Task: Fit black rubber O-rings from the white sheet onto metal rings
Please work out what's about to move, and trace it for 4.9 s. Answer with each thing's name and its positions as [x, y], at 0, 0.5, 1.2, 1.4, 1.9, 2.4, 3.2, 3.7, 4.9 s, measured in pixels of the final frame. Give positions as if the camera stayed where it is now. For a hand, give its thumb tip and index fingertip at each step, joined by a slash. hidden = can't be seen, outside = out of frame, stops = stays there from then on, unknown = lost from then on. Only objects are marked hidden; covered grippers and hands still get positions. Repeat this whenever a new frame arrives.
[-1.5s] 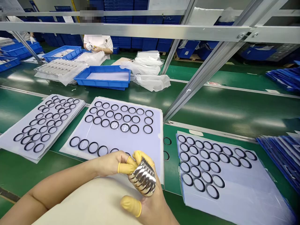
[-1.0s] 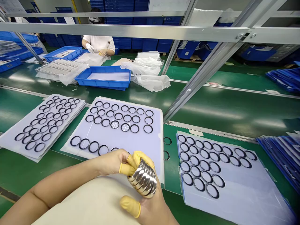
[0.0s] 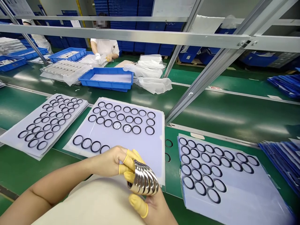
stack of shiny metal rings: [144, 179] [144, 175] [146, 173] [143, 170] [150, 173] [149, 171] [148, 171] [144, 173] [147, 178]
left hand: [137, 173]/[137, 183] [140, 170]/[133, 178] [129, 171]/[132, 178] [123, 190]/[137, 186] [135, 167]/[144, 184] [145, 168]/[139, 171] [141, 167]/[137, 170] [130, 177]/[134, 178] [142, 176]/[138, 175]
right hand: [131, 198]/[125, 171] [134, 209]/[123, 179] [132, 184]/[124, 175] [126, 186]/[121, 169] [140, 208]/[143, 150] [132, 197]/[144, 148] [148, 213]/[129, 176] [130, 190]/[123, 178] [125, 199]/[132, 157]

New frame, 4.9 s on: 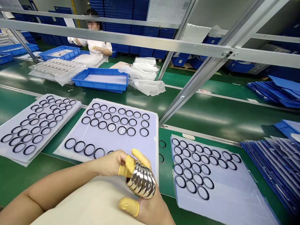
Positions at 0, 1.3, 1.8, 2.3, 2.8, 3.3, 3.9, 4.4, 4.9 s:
stack of shiny metal rings: [142, 181] [139, 170] [136, 166] [151, 170] [138, 165] [114, 142] hidden hidden hidden
small bunch of metal rings: hidden hidden [120, 148] [115, 149] [109, 146] [58, 133] [41, 143] [79, 141] hidden
left hand: [137, 179]/[132, 178] [134, 169]/[132, 173] [118, 148]/[119, 146] [114, 148]/[116, 147] [108, 144]/[110, 142] [54, 130]/[57, 126] [35, 140]/[43, 137] [74, 137]/[83, 134] [86, 137]/[90, 135]
right hand: [120, 203]/[127, 160] [139, 181]/[134, 176] [140, 170]/[135, 168] [149, 173]/[149, 170] [138, 168]/[135, 167] [108, 143]/[108, 144] [82, 138]/[83, 138] [79, 142]/[82, 148] [93, 140]/[96, 143]

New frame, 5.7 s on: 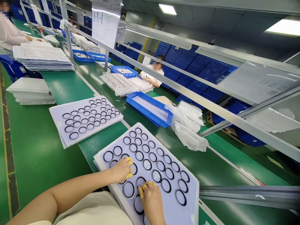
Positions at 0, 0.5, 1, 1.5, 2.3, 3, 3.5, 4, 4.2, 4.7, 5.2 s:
metal ring with black lining: [127, 141] [127, 140] [132, 166] outside outside outside hidden hidden hidden hidden hidden
metal ring with black lining: [133, 148] [133, 148] [139, 164] [160, 220] outside outside hidden hidden hidden hidden hidden
metal ring with black lining: [140, 156] [140, 156] [140, 156] [140, 156] [140, 156] [140, 156] [140, 155] [150, 171] [164, 208] outside outside
left hand: [132, 176]/[131, 174] [128, 143]/[127, 142] [129, 156]/[128, 160] [157, 217]/[144, 222] outside [175, 214]/[175, 204] [149, 174]/[152, 171] [153, 167]/[154, 166] [177, 199]/[170, 190] [192, 224]/[180, 210] [192, 224]/[181, 214]
right hand: [144, 187]/[142, 190] [134, 155]/[133, 154] [144, 167]/[139, 169] outside outside outside outside outside outside outside outside

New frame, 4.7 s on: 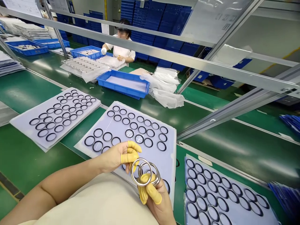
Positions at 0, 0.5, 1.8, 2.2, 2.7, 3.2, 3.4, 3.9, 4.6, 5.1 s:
stack of shiny metal rings: [150, 174] [150, 176] [156, 178] [161, 181] [169, 180] [162, 179] [164, 181] [168, 184] [172, 189] [178, 197]
metal ring with black lining: [129, 133] [129, 133] [149, 173] hidden hidden hidden hidden hidden hidden hidden
metal ring with black lining: [139, 139] [139, 139] [139, 139] [139, 139] [145, 142] [156, 174] [158, 178] hidden hidden hidden
metal ring with black lining: [148, 142] [148, 142] [148, 142] [148, 142] [148, 142] [148, 142] [148, 142] [148, 141] [163, 181] hidden
left hand: [140, 157]/[139, 153] [142, 158]/[141, 155] [151, 158]/[149, 154] [152, 154]/[152, 151] [143, 143]/[144, 144] [159, 160]/[156, 155] [160, 163]/[157, 158] [147, 145]/[148, 146] [173, 168]/[165, 162] [161, 152]/[164, 151]
right hand: [147, 185]/[141, 181] [147, 190]/[138, 185] [160, 187]/[148, 181] [166, 194]/[156, 186] [172, 184]/[164, 184] [166, 189]/[157, 188] [168, 191]/[160, 189] [177, 192]/[168, 200] [176, 198]/[169, 205] [186, 209]/[175, 215]

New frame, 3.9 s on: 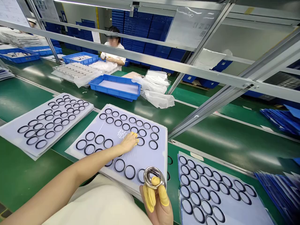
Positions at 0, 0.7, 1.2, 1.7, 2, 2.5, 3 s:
stack of shiny metal rings: [154, 178] [156, 181] [163, 189] [183, 201] [175, 195] [165, 189] [157, 206]
metal ring with black lining: [140, 141] [151, 176] hidden hidden hidden hidden hidden
metal ring with black lining: [153, 145] [153, 145] [153, 145] [163, 156] [166, 183] [158, 182] hidden
left hand: [138, 144]/[139, 145] [154, 160]/[150, 157] [151, 150]/[153, 149] [162, 151]/[161, 155] [170, 169]/[163, 164] [163, 167]/[158, 165] [158, 208]/[172, 190]
right hand: [161, 184]/[154, 193] [160, 189]/[154, 197] [169, 198]/[160, 206] [187, 207]/[178, 209] [180, 204]/[170, 210] [170, 198]/[159, 202] [138, 212]/[130, 205]

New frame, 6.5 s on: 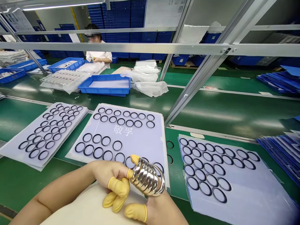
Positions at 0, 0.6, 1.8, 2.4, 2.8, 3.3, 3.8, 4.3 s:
stack of shiny metal rings: [147, 178] [144, 180] [144, 178] [144, 177] [144, 176] [138, 172] [139, 171] [140, 170]
left hand: [124, 193]/[141, 205] [127, 168]/[136, 194] [137, 178]/[138, 183] [138, 175]/[139, 175] [139, 174]/[135, 173] [132, 167]/[130, 171] [131, 168]/[129, 172] [133, 168]/[133, 173]
right hand: [124, 211]/[125, 167] [130, 218]/[137, 155] [137, 195]/[135, 158] [131, 188]/[138, 155] [128, 192]/[130, 160] [130, 184]/[123, 181] [139, 188]/[134, 192] [143, 178]/[140, 188]

